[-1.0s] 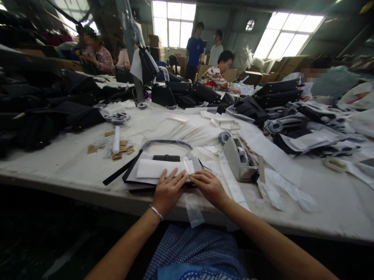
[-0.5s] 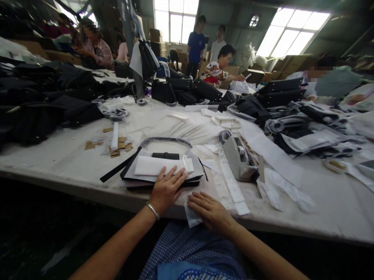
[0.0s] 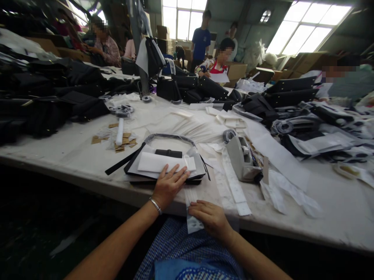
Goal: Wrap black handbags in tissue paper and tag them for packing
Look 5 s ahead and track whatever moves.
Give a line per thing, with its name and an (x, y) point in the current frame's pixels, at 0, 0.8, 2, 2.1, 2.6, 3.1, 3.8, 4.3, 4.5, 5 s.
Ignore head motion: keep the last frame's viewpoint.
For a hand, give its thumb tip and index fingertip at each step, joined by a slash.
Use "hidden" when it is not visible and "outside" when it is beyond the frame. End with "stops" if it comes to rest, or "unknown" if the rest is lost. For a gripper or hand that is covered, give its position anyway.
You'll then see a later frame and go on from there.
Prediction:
white tissue paper strip: (193, 213) (188, 162) (191, 158) (190, 165) stops
piece of clear tape: hidden hidden hidden hidden hidden (269, 171) (269, 183) (230, 172) (201, 164) (188, 161)
right hand: (200, 213)/(189, 213) (189, 162)/(187, 162) (197, 154)/(196, 152) (219, 152)/(218, 151) (246, 149)/(247, 154) (274, 169)/(270, 175) (270, 183)/(270, 186) (233, 173)/(233, 172) (202, 165)/(206, 165) (189, 163)/(193, 160)

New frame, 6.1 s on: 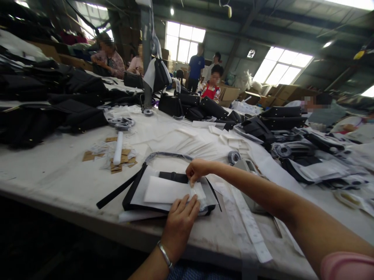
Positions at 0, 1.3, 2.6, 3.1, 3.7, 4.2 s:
black handbag with white padding: (169, 193) (169, 193) (179, 193) (183, 193) (176, 188) (175, 183)
white tissue paper strip: (198, 194) (198, 194) (202, 192) (208, 189) (199, 174) (194, 167)
white tissue paper strip: hidden hidden outside outside (246, 223) (226, 223)
left hand: (192, 211)/(200, 202) (192, 213)/(200, 204) (157, 209)/(173, 193) (159, 209)/(167, 195) (154, 206)/(156, 190) (151, 203)/(149, 186)
right hand: (191, 187)/(191, 180) (191, 194)/(191, 183) (208, 204)/(201, 190) (192, 217)/(195, 209) (231, 228)/(231, 210) (208, 244)/(208, 246)

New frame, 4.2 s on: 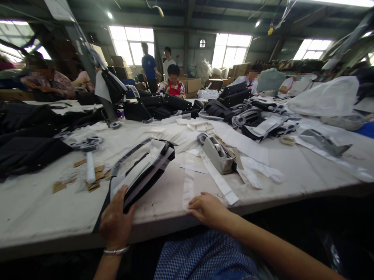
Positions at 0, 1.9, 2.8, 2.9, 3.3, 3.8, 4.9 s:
black handbag with white padding: (143, 173) (162, 181) stops
white tissue paper strip: (160, 156) hidden (185, 169) stops
white tissue paper strip: (189, 185) (143, 182) (138, 180) (140, 181) (142, 182) (150, 193) (152, 206)
left hand: (133, 200)/(124, 186) (147, 206)/(156, 194) (151, 206)/(151, 194) (151, 206)/(149, 196) (151, 206)/(143, 193) (153, 208)/(149, 193) (149, 208)/(150, 193)
right hand: (188, 209)/(189, 211) (140, 163)/(143, 163) (143, 189)/(136, 192) (149, 192)/(138, 197) (152, 204)/(143, 207) (147, 175)/(150, 175) (160, 227)/(151, 227)

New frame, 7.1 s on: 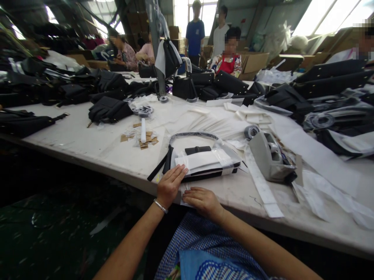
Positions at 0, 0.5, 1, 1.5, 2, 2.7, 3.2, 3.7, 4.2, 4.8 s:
white tissue paper strip: (185, 191) (184, 189) (184, 173) (184, 169) (184, 169) (185, 168) (185, 168) (187, 169) (185, 168) (184, 168)
piece of clear tape: hidden hidden hidden hidden hidden hidden (301, 174) (296, 181) (297, 180) (191, 167)
left hand: (179, 177)/(188, 169) (180, 178)/(188, 170) (178, 176)/(182, 171) (178, 176)/(183, 171) (178, 176)/(182, 165) stops
right hand: (189, 201)/(183, 202) (191, 197)/(184, 199) (185, 164)/(180, 164) (182, 162)/(176, 153) (215, 151)/(211, 147) (277, 146)/(274, 150) (307, 172)/(304, 177) (293, 179)/(295, 180) (298, 186)/(296, 182) (196, 168)/(198, 168)

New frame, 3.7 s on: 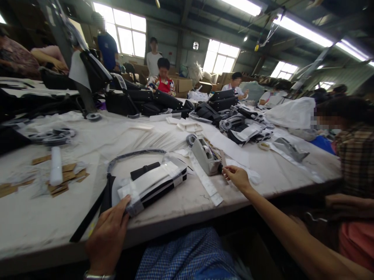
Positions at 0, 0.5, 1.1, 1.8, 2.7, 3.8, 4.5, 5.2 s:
white tissue paper strip: (174, 172) (173, 171) (170, 172) (166, 175) (166, 175) hidden (172, 169) (177, 164)
white tissue paper strip: (133, 198) (131, 197) (128, 198) (126, 199) stops
piece of clear tape: (223, 170) (222, 170) (136, 194) (129, 194) (128, 188) (125, 185) hidden hidden
left hand: (124, 211)/(127, 196) (125, 211)/(127, 197) (121, 215)/(125, 197) (122, 211)/(128, 198) (122, 210)/(129, 197) (123, 219)/(133, 202) (102, 186)/(99, 184) unknown
right hand: (221, 169)/(222, 169) (224, 174)/(222, 171) (142, 194)/(145, 192) (131, 194)/(132, 191) (125, 187)/(129, 178) (120, 178)/(127, 180) (174, 161)/(176, 150) (183, 140)/(184, 137)

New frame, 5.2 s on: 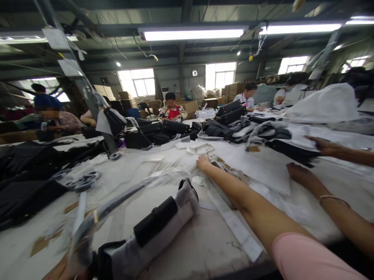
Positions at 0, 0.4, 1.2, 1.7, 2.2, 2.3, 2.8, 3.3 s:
black handbag with white padding: (158, 232) (159, 233) (149, 278) outside (150, 260) (151, 257) (142, 266) (140, 269)
white tissue paper strip: (185, 206) (187, 202) hidden hidden hidden hidden (191, 224) (179, 240)
white tissue paper strip: (132, 257) (130, 259) outside outside outside outside outside outside
coiled black strap in plastic: (202, 163) (198, 157) (150, 223) (127, 223) (122, 212) (121, 210) (127, 213) (126, 216)
brown cardboard tag: hidden hidden hidden hidden hidden hidden (244, 177) (239, 169)
right hand: (195, 166)/(196, 162) (200, 152)/(200, 150) (155, 210)/(154, 211) (141, 202)/(141, 205) (160, 225)/(161, 202) (176, 232)/(171, 216) (247, 182)/(247, 182) (240, 176)/(236, 173)

